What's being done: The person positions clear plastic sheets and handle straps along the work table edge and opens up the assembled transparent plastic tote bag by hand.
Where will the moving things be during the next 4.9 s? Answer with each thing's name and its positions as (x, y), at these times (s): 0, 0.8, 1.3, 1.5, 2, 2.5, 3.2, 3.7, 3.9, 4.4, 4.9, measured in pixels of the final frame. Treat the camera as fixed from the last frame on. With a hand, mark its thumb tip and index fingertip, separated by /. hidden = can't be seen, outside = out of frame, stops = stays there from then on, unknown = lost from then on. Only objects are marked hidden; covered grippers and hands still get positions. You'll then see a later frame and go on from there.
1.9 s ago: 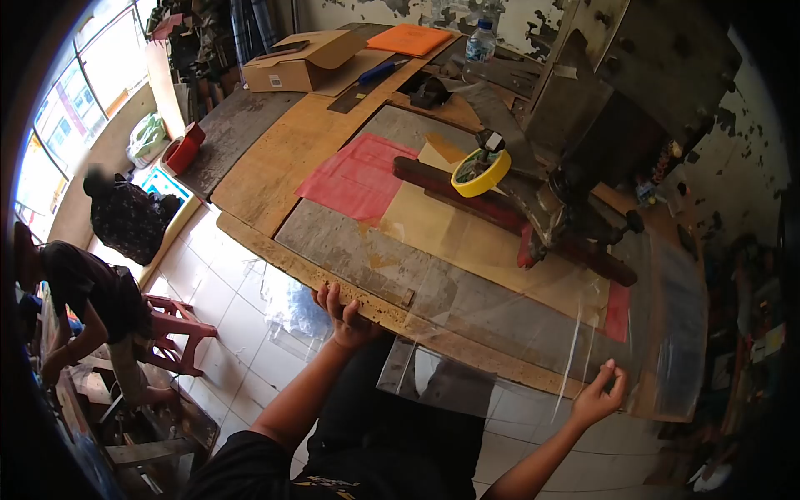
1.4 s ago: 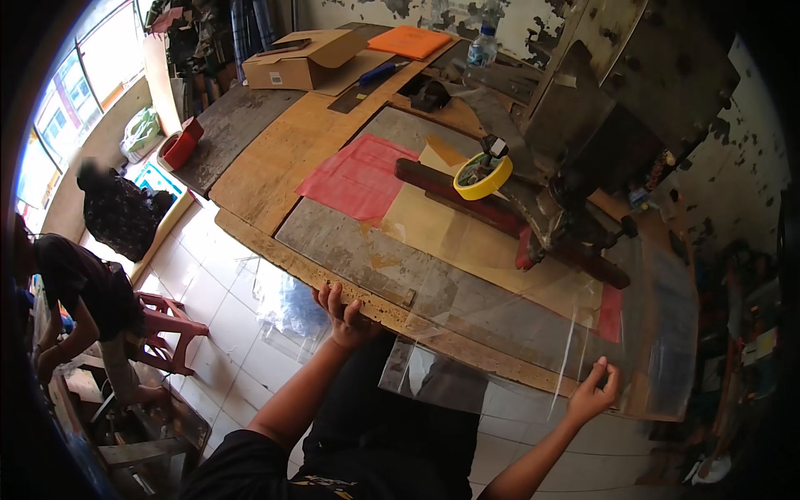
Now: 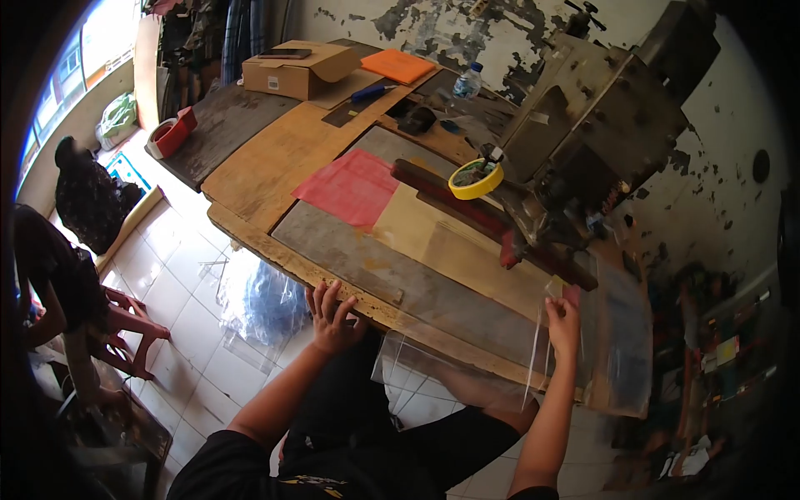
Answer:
clear folded plastic bag sheet: (472, 329) (485, 341) (482, 343) (480, 342) (478, 343) (480, 341) (491, 338) (477, 378) (477, 380) (474, 394) (463, 385)
left hand: (362, 313)/(355, 299) (438, 274)/(433, 254) (443, 283)/(439, 274) (436, 275)/(436, 264) (436, 273)/(436, 258) (433, 274)/(436, 255) (439, 266)/(439, 246) (487, 395)/(486, 372) (483, 406)/(484, 380) (487, 381)/(478, 378) (449, 385)/(452, 379)
right hand: (549, 299)/(551, 303) (567, 339)/(568, 337) (564, 336)/(564, 335) (559, 339)/(560, 336) (557, 341)/(560, 337) (559, 340)/(562, 338) (562, 339)/(564, 337) (543, 364)/(544, 362) (532, 377)/(538, 377) (511, 392)/(534, 368) (512, 382)/(525, 365)

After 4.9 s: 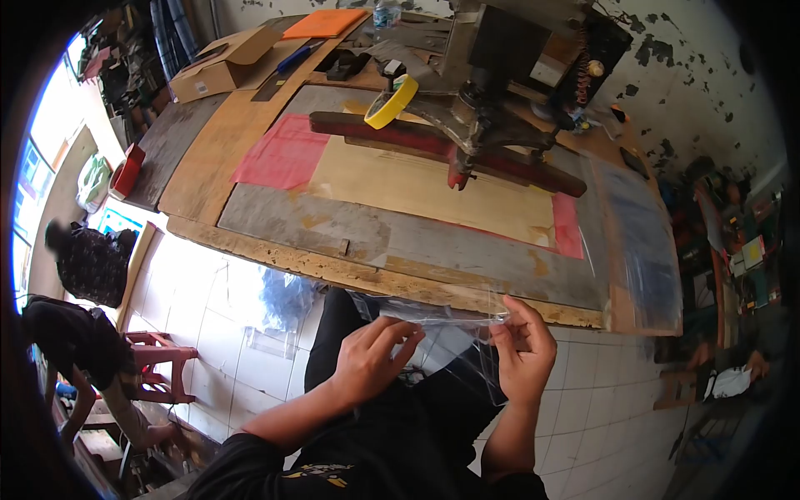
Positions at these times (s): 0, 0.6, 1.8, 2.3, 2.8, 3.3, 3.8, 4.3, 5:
clear folded plastic bag sheet: (431, 335) (412, 338) (406, 350) (408, 355) (411, 357) (418, 359) (428, 361) (440, 361) (452, 346)
left hand: (417, 338)/(415, 330) (448, 359)/(455, 338) (452, 362)/(448, 350) (455, 368)/(448, 354) (447, 359)/(451, 349) (446, 361)/(441, 326) (424, 343)/(428, 336) (417, 339)/(417, 334) (393, 291)/(383, 282)
right hand: (494, 323)/(506, 299) (485, 334)/(497, 309) (446, 385)/(470, 345) (446, 367)/(467, 354) (455, 368)/(472, 347) (480, 340)/(489, 335) (494, 328)/(504, 324) (520, 317)/(520, 318) (558, 282)/(553, 284)

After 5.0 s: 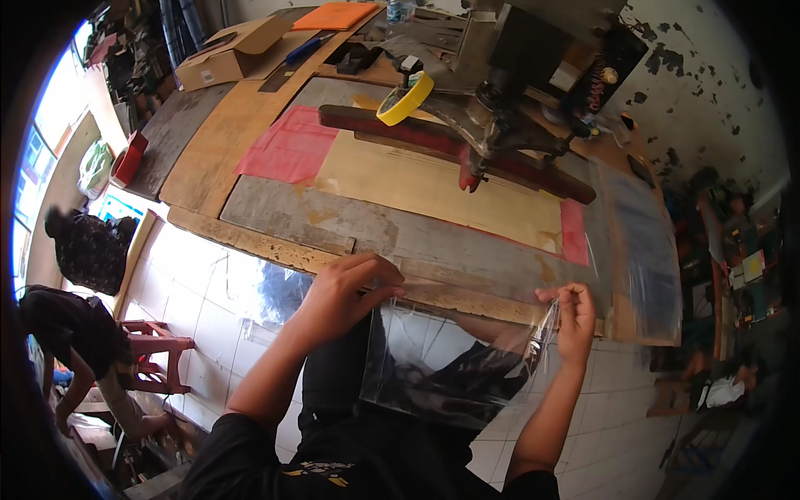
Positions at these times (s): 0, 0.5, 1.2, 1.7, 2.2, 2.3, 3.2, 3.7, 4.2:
clear folded plastic bag sheet: (458, 350) (449, 338) (448, 332) (451, 324) (449, 321) (447, 324) (448, 326) (455, 335) (459, 326)
left hand: (400, 293)/(391, 284) (396, 253)/(397, 223) (383, 245)/(392, 227) (375, 241)/(383, 223) (374, 240)/(381, 224) (375, 241)/(382, 227) stops
right hand: (565, 290)/(559, 291) (564, 286)/(560, 285) (560, 290)/(562, 278) (552, 297)/(554, 285) (547, 308)/(549, 298) (547, 306)/(549, 300) (546, 315)/(551, 310) (560, 310)/(560, 311) (564, 300)/(564, 303)

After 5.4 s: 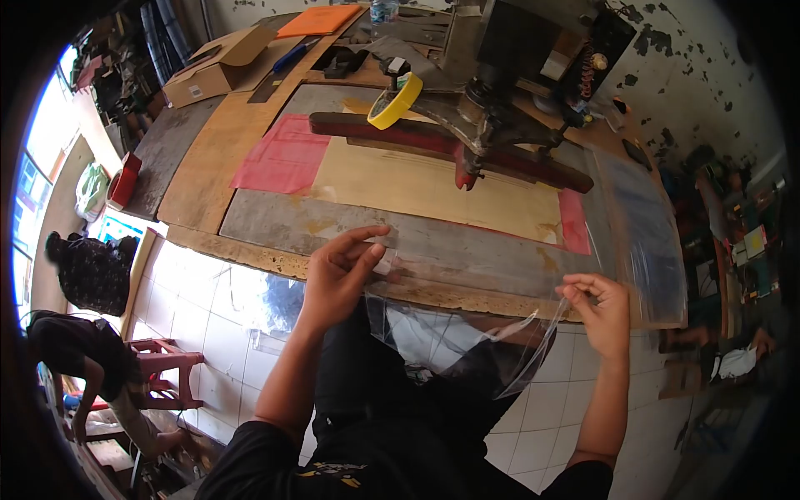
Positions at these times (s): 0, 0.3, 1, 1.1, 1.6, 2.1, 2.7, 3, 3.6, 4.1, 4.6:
clear folded plastic bag sheet: (460, 327) (464, 331) (459, 318) (461, 309) (464, 300) (453, 334) (442, 324) (449, 325) (445, 325) (457, 330) (460, 336)
left hand: (381, 248)/(386, 229) (383, 247)/(389, 242) (369, 278)/(375, 277) (367, 283)/(373, 284) (371, 282)/(376, 279) (345, 271)/(351, 266) (334, 263)/(338, 254) (339, 261)/(343, 252) (338, 257)/(342, 250) (341, 249)/(343, 241) (338, 250)/(343, 245)
right hand: (567, 288)/(567, 280) (566, 283)/(567, 284) (549, 304)/(550, 300) (547, 305)/(549, 300) (548, 304)/(545, 302) (555, 315)/(560, 304) (659, 498)/outside (677, 484)/outside (533, 313)/(546, 278) (549, 319)/(559, 314) (554, 326)/(565, 322)

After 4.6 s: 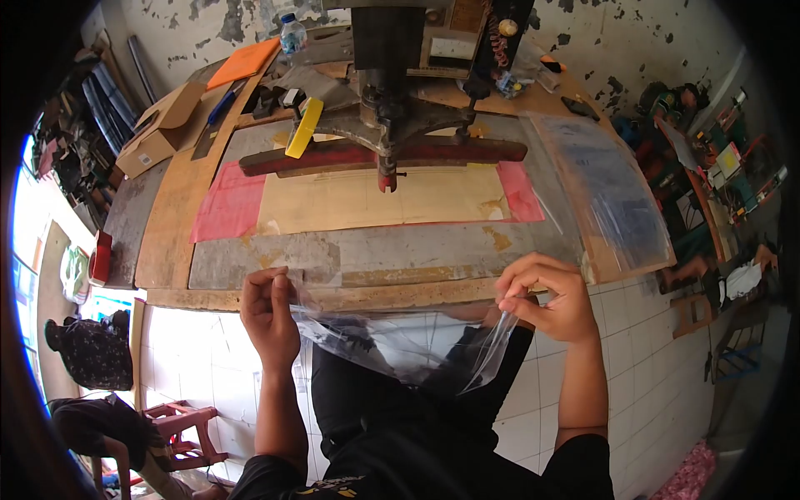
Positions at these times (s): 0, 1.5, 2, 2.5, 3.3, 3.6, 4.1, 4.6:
clear folded plastic bag sheet: (402, 332) (409, 342) (409, 339) (405, 318) (410, 306) (410, 310) (409, 310) (399, 270)
left hand: (279, 278)/(282, 272) (284, 289)/(287, 283) (288, 285)/(290, 280) (300, 278)/(303, 276) (322, 307)/(322, 308) (317, 305)/(317, 304) (303, 225)/(301, 232) (309, 196)/(305, 192)
right hand: (501, 302)/(512, 295) (519, 289)/(524, 277) (517, 295)/(514, 269) (517, 271)/(517, 272) (506, 295)/(509, 290) (513, 293)/(516, 290) (489, 208)/(490, 213) (460, 186)/(468, 182)

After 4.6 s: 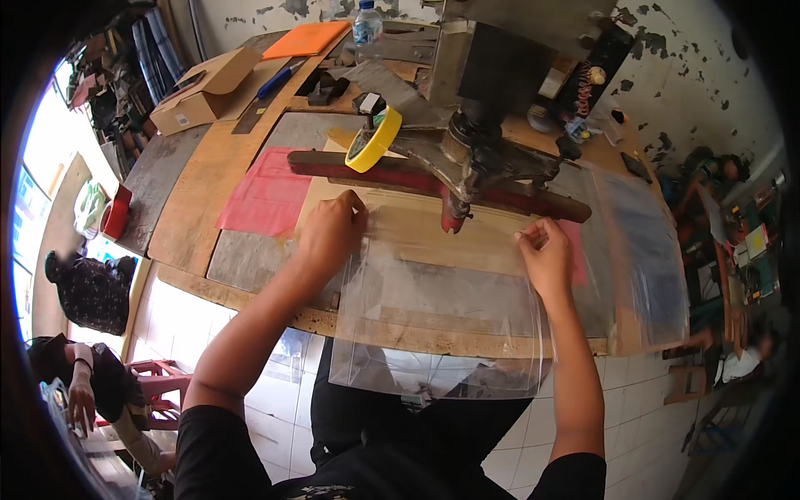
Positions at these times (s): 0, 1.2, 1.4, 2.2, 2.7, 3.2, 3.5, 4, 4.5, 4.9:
clear folded plastic bag sheet: (440, 312) (446, 301) (446, 299) (440, 296) (439, 295) (446, 300) (453, 312) (452, 312) (455, 311) (452, 303)
clear plastic tote bag with handles: hidden (182, 186) (182, 186) (182, 186) (182, 186) (182, 186) (182, 186) (180, 186) (253, 283) (254, 286)
left hand: (361, 212)/(356, 206) (365, 212)/(367, 205) (366, 210)/(368, 204) (365, 208)/(367, 205) (366, 210)/(368, 203) (358, 216)/(364, 206) (285, 259)/(288, 243) (178, 227)/(180, 218) (190, 338)/(188, 335) (167, 323)/(171, 301)
right hand: (519, 236)/(528, 234) (531, 236)/(524, 224) (531, 237)/(525, 224) (531, 233)/(525, 224) (533, 233)/(527, 221) (544, 251)/(537, 238) (574, 311)/(574, 301) (581, 336)/(579, 318) (579, 337)/(578, 319) (586, 344)/(576, 325)

